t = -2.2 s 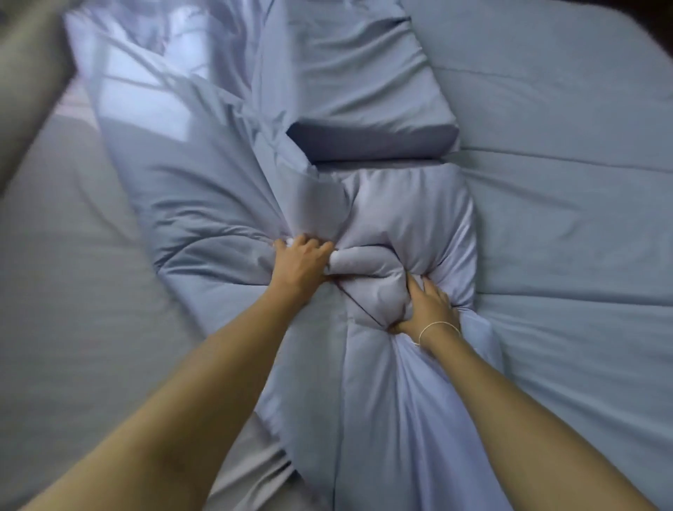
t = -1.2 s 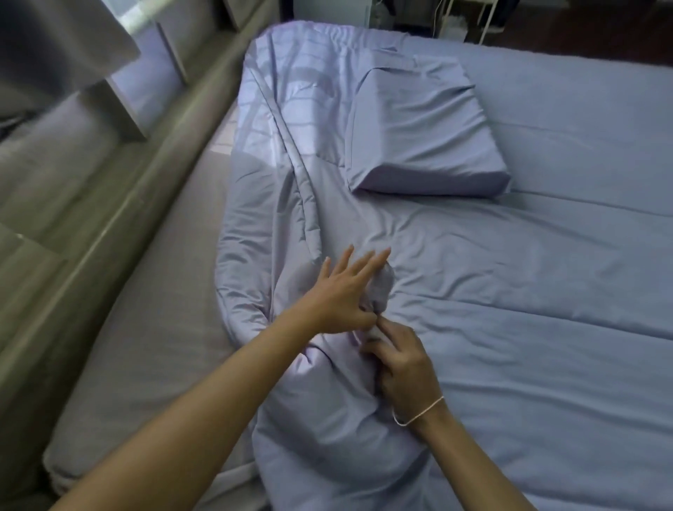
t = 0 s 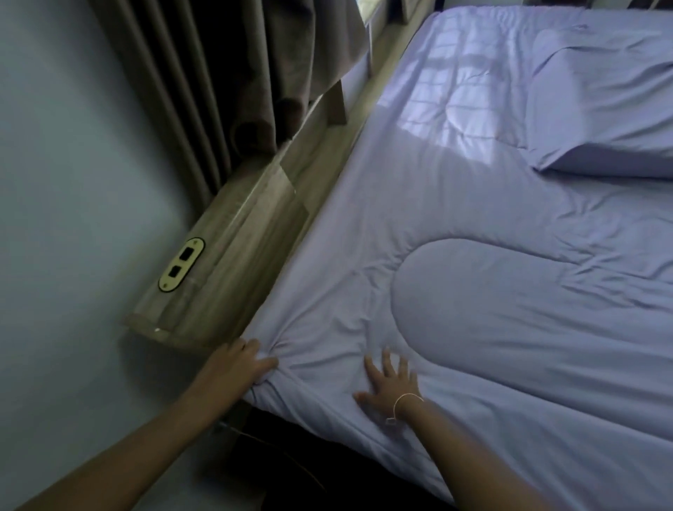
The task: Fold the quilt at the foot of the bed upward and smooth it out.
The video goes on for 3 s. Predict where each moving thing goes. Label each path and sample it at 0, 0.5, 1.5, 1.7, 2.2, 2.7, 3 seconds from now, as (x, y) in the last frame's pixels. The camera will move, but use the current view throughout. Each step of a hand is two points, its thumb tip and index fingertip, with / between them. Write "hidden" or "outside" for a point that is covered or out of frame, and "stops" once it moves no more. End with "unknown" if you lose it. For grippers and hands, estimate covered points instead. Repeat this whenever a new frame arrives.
lavender quilt: (515, 263) (493, 270) (405, 290) (405, 290) (365, 300) (355, 294) (372, 302)
left hand: (256, 383)/(265, 378) (357, 312)/(352, 285) (316, 347)/(301, 332) (315, 347)/(300, 331) (264, 391)/(253, 390) (273, 401)/(269, 394) (297, 370)/(284, 356)
right hand: (355, 394)/(366, 355) (441, 340)/(466, 319) (405, 327)/(416, 303) (405, 326)/(416, 303) (313, 307)/(311, 284) (315, 317)/(312, 298) (322, 321)/(320, 298)

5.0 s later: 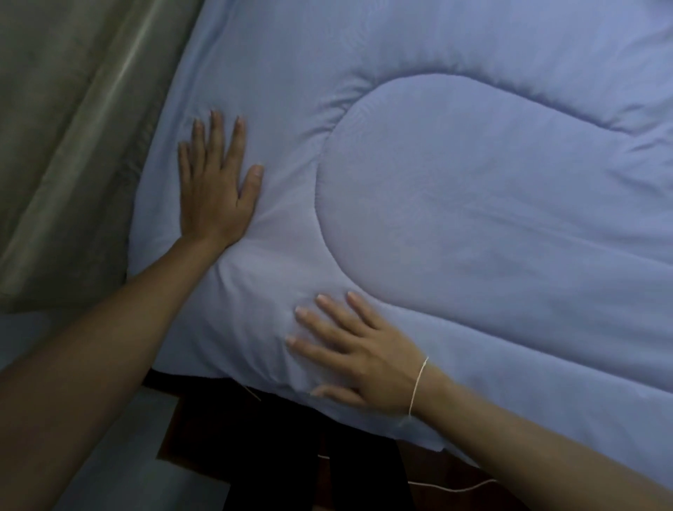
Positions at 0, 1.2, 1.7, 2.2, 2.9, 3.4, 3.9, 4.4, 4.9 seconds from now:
left hand: (256, 166)/(236, 122) (322, 334)/(298, 240) outside outside outside outside outside outside outside
right hand: (316, 377)/(295, 329) (644, 461)/outside outside outside outside outside outside outside outside

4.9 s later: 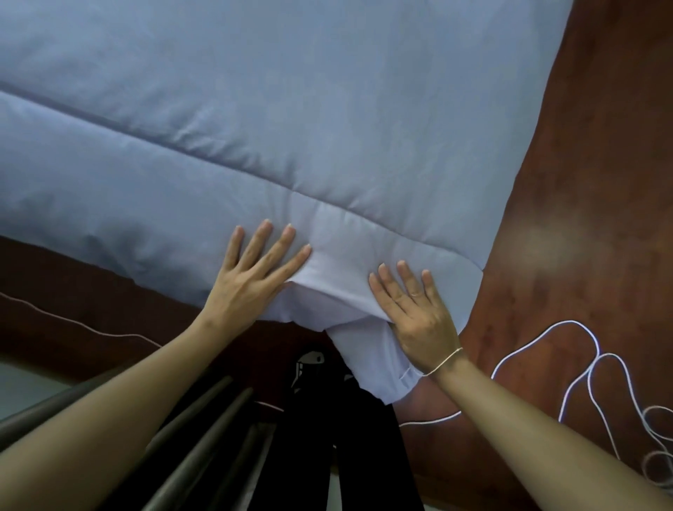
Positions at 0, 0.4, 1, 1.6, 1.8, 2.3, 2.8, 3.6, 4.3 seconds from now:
left hand: (288, 268)/(302, 241) (298, 266)/(308, 221) (322, 152)/(312, 107) (320, 152)/(311, 107) (318, 153)/(311, 108) (316, 154)/(310, 110) (315, 153)/(310, 108) (355, 207)/(306, 189) outside
right hand: (404, 296)/(380, 269) (378, 282)/(381, 242) (360, 359)/(335, 341) (400, 199)/(395, 171) (423, 166)/(440, 131) (482, 208)/(512, 183) (491, 178)/(517, 162) (424, 219)/(433, 181) outside

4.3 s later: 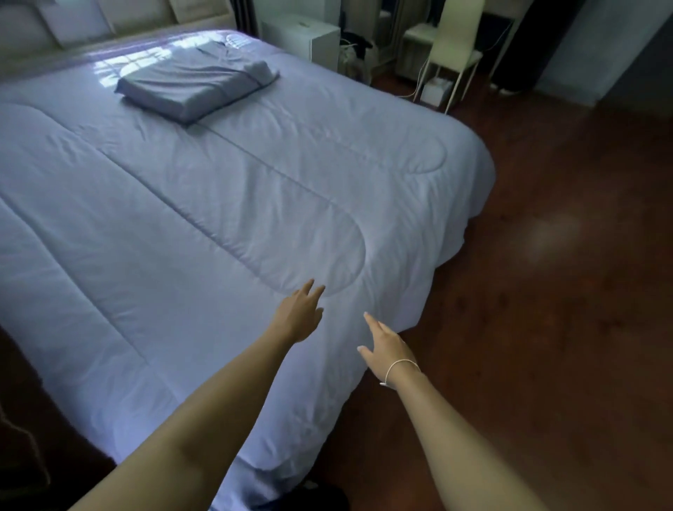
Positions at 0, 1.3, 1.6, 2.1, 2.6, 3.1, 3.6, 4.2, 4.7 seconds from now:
left hand: (320, 307)/(319, 284) (462, 163)/(451, 155) (445, 159)/(432, 155) (446, 165)/(431, 163) (466, 176)/(442, 167) (452, 184)/(447, 167) (467, 164)/(452, 162) (448, 150)/(434, 146) (446, 153)/(434, 147)
right hand: (360, 346)/(367, 311) (522, 152)/(518, 138) (511, 141)/(504, 135) (489, 124)/(479, 120) (461, 148)/(448, 137) (468, 151)/(458, 147) (470, 139)/(458, 135) (466, 131)/(460, 129) (468, 157)/(458, 147)

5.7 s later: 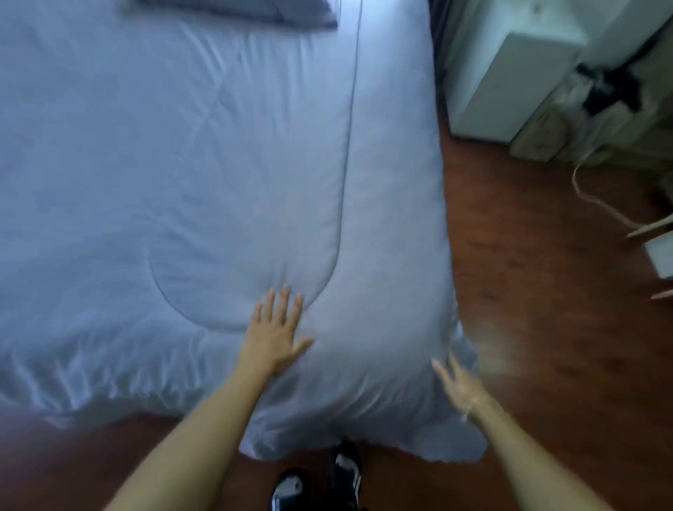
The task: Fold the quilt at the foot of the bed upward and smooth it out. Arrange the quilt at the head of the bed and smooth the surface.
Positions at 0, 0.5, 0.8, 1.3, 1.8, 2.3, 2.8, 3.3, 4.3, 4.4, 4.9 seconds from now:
lavender quilt: (200, 179) (200, 179) (200, 179) (200, 179) (200, 179) (200, 179) (200, 179) (200, 179) (327, 31) (325, 28) (335, 26)
left hand: (311, 333)/(290, 311) (355, 268)/(340, 229) (435, 195)/(425, 186) (592, 86)/(571, 85) outside outside outside outside outside outside outside
right hand: (432, 361)/(449, 347) (431, 294)/(448, 268) (510, 220)/(501, 210) (625, 116)/(608, 102) (588, 19)/(578, 4) outside outside outside (425, 10)/(416, 7) (429, 9)/(420, 12) (418, 2)/outside

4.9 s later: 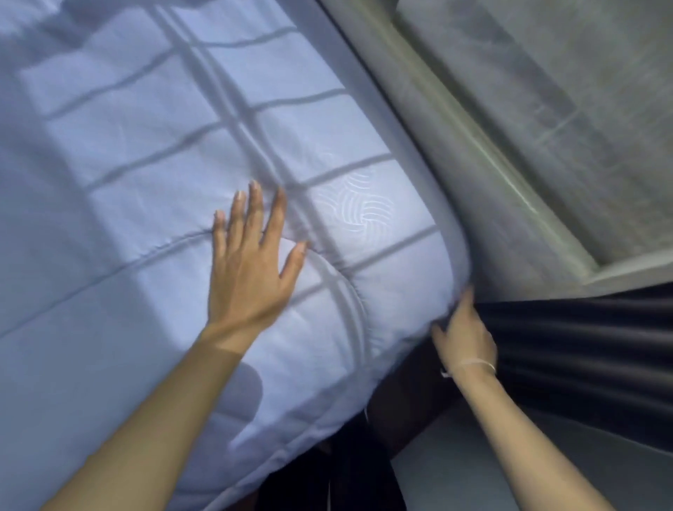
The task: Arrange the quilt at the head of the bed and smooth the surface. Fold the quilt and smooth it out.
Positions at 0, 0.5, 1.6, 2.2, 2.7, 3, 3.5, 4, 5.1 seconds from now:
lavender quilt: (179, 232) (212, 237) outside stops
left hand: (300, 243)/(277, 194) (311, 256)/(287, 205) (161, 227)/(131, 195) (169, 237)/(139, 203) (155, 334)/(155, 302) outside outside outside outside
right hand: (441, 322)/(466, 288) (465, 337)/(457, 337) (240, 217)/(237, 170) (264, 225)/(286, 176) (252, 198)/(216, 157) (199, 205)/(245, 212) outside outside outside

